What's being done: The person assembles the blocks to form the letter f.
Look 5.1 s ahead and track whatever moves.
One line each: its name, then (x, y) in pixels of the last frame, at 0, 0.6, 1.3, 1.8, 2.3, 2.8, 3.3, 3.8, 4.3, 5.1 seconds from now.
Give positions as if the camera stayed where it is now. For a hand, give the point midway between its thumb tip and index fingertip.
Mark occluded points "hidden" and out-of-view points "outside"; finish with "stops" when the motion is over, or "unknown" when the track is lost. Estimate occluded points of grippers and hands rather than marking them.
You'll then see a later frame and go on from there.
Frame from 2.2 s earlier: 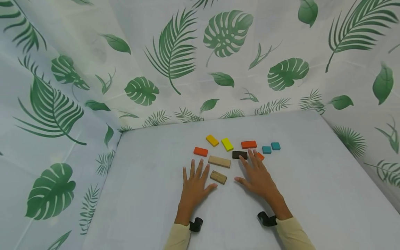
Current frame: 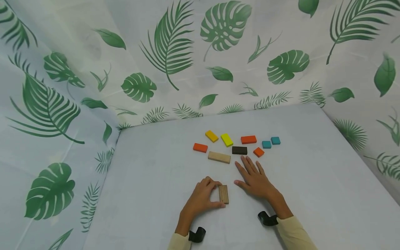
long light wooden block: (219, 157) (219, 157) (219, 157) (219, 157) (215, 158) (220, 166) (222, 170) (222, 173) stops

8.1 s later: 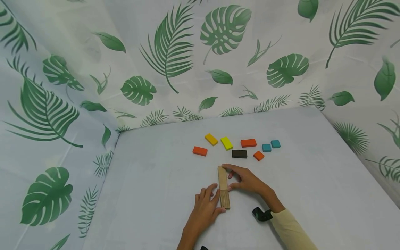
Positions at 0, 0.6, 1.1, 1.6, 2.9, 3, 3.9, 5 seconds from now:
bright lemon-yellow block: (227, 143) (227, 143) (227, 143) (227, 143) (227, 143) (227, 143) (223, 146) (220, 160)
right hand: (231, 177) (231, 177) (231, 177) (231, 177) (234, 168) (236, 162) (228, 146) (224, 158)

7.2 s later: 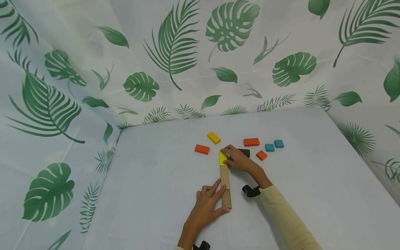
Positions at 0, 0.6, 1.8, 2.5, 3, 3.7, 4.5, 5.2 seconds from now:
dark brown block: (244, 153) (244, 153) (237, 150) (236, 151) (237, 153) (237, 154) (234, 155) (234, 155)
right hand: (228, 156) (228, 155) (239, 149) (239, 149) (240, 153) (240, 154) (237, 155) (237, 155)

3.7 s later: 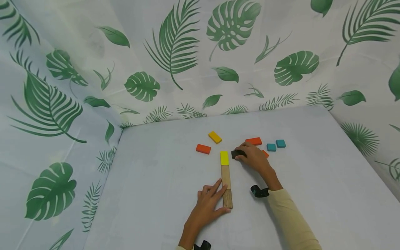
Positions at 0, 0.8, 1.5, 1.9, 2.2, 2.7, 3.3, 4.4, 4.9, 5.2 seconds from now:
orange-red rectangular block: (203, 149) (203, 149) (203, 149) (203, 149) (203, 149) (203, 149) (203, 149) (207, 154) (211, 155) (212, 156)
right hand: (242, 154) (238, 154) (238, 154) (238, 154) (237, 154) (237, 157) (233, 176) unknown

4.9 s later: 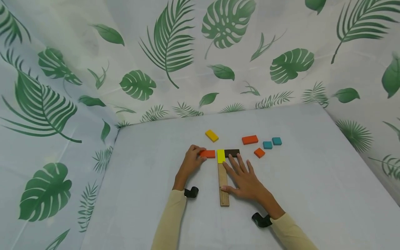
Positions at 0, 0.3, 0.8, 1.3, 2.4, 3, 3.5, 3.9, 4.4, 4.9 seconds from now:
left hand: (213, 153) (211, 153) (212, 152) (213, 152) (213, 152) (213, 152) (213, 152) (214, 151) (218, 160) (222, 165)

